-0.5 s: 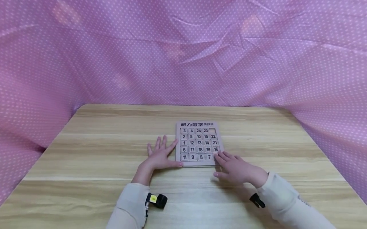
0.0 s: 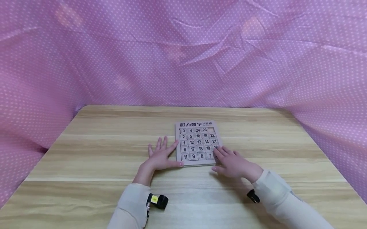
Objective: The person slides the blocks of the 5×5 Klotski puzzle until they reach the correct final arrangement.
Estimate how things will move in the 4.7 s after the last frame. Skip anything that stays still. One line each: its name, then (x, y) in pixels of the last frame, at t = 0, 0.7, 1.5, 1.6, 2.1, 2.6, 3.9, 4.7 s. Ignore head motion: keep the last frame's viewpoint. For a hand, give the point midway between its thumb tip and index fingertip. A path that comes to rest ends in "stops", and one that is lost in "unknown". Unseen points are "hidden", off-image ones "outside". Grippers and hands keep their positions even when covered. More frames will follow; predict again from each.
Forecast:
right hand: (210, 159) (211, 165) (212, 160) (212, 161) (213, 159) (204, 140) unknown

